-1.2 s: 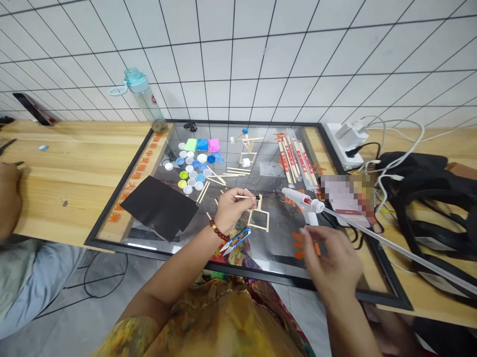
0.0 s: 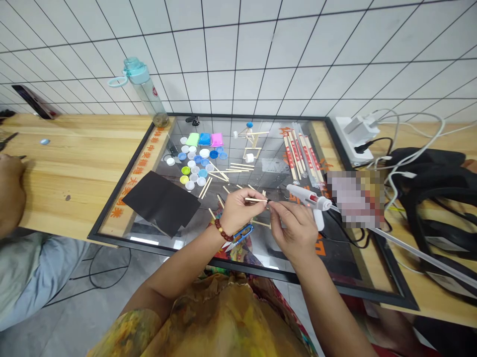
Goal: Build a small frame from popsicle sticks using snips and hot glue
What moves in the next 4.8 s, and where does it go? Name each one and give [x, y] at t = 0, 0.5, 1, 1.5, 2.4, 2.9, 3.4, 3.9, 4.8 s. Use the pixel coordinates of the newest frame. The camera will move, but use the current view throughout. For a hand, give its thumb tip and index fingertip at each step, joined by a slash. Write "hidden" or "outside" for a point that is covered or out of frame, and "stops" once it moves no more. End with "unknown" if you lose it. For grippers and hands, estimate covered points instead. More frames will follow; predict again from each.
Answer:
white hot glue gun: [310, 199] [310, 199] [310, 199] [311, 199] [301, 226] [296, 224] stops
short wooden stick: [256, 199] [254, 200] [250, 199] [245, 194] [249, 191] stops
left hand: [269, 202]/[264, 200] [269, 203]/[262, 201] [265, 203]/[257, 200] [261, 196]/[252, 195] [262, 192]/[255, 191] stops
right hand: [274, 213]/[268, 203] [270, 214]/[267, 203] [271, 210]/[268, 199] [307, 221]/[319, 219] [281, 225]/[287, 228] [277, 223]/[283, 225] stops

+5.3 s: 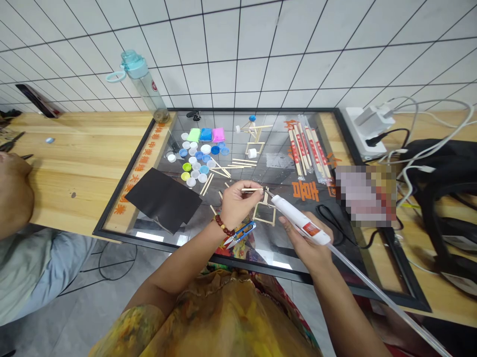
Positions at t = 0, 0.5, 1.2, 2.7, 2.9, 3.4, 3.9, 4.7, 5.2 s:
white hot glue gun: [300, 220] [301, 219] [315, 196] stops
small black paper piece: [265, 188] [265, 188] [264, 189] [265, 193] [265, 192] [266, 198] [267, 202] stops
left hand: [264, 190]/[260, 189] [265, 190]/[260, 189] [264, 188]/[258, 188] [266, 193]/[258, 191] [265, 192]/[259, 191] [267, 197]/[260, 195] [267, 203]/[262, 199] [263, 203]/[260, 200] [262, 204]/[260, 200]
right hand: [281, 220]/[288, 224] [282, 219]/[290, 223] [298, 199]/[307, 203] [274, 196]/[273, 189] [271, 198]/[270, 193] [272, 197]/[269, 196] [270, 201]/[269, 201] [270, 204]/[265, 203] [270, 205]/[265, 205]

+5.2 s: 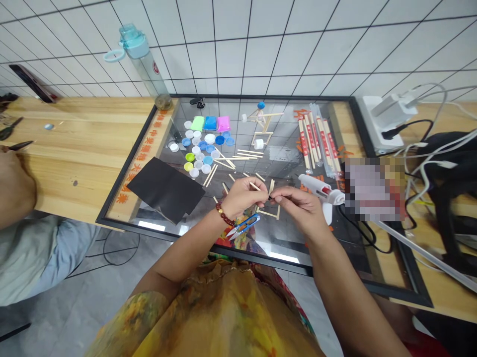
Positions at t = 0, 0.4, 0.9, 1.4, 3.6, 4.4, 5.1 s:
short wooden stick: [256, 187] [257, 187] [257, 187] [255, 183] [254, 172] [254, 175] [266, 187]
small black paper piece: [270, 196] [270, 196] [270, 196] [270, 190] [271, 207] [271, 207] [286, 193]
left hand: [267, 196]/[266, 193] [268, 196]/[266, 193] [268, 195]/[267, 193] [269, 187]/[265, 186] [257, 172]/[253, 171] [256, 176]/[259, 171] [269, 189]/[275, 187]
right hand: [276, 197]/[271, 197] [276, 198]/[271, 198] [277, 199]/[271, 199] [287, 206]/[288, 208] unknown

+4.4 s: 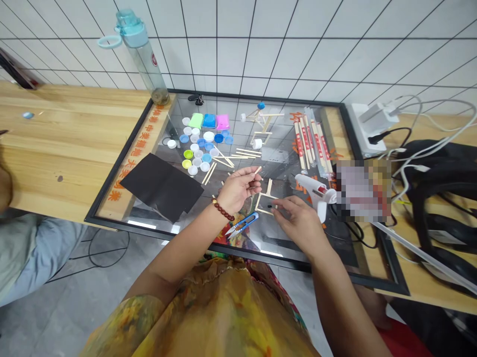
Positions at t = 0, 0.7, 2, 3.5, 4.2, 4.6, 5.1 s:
short wooden stick: [255, 174] [266, 186] [270, 192] stops
small black paper piece: [270, 205] [285, 192] [282, 194] [283, 193] [281, 193] [281, 195] [284, 195]
left hand: [257, 174]/[259, 170] [269, 188]/[274, 186] [269, 191]/[280, 192] [270, 191]/[277, 191] [273, 192]/[277, 192] stops
right hand: [275, 209]/[271, 204] [289, 196]/[287, 195] [287, 199]/[282, 195] [285, 197]/[287, 192] [281, 198]/[284, 192] [281, 201]/[287, 190] [283, 201]/[290, 190]

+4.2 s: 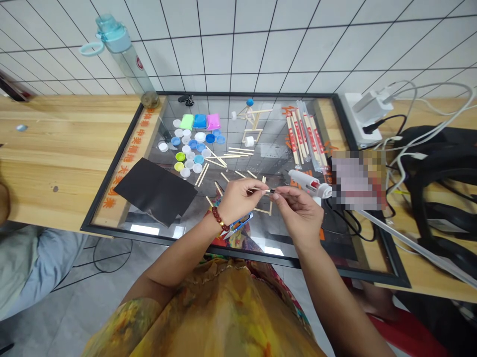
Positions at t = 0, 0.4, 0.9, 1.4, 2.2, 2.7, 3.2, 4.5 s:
short wooden stick: [260, 190] [261, 192] [263, 193] [264, 193] [257, 190] [257, 187] [257, 181] [244, 176]
small black paper piece: [272, 191] [272, 193] [275, 194] [275, 196] [268, 191] [270, 191] [269, 181] [261, 181]
left hand: [265, 191]/[269, 190] [265, 192]/[269, 192] [267, 193]/[271, 192] [267, 194]/[272, 190] [267, 191]/[268, 190] [269, 189]/[267, 197] [262, 181]/[256, 179] [262, 180]/[258, 183]
right hand: [273, 196]/[276, 190] [273, 199]/[278, 188] [275, 199]/[282, 188] [274, 200]/[282, 188] [272, 199]/[272, 188] [270, 197]/[269, 186] [269, 187]/[268, 182] [262, 187]/[261, 182]

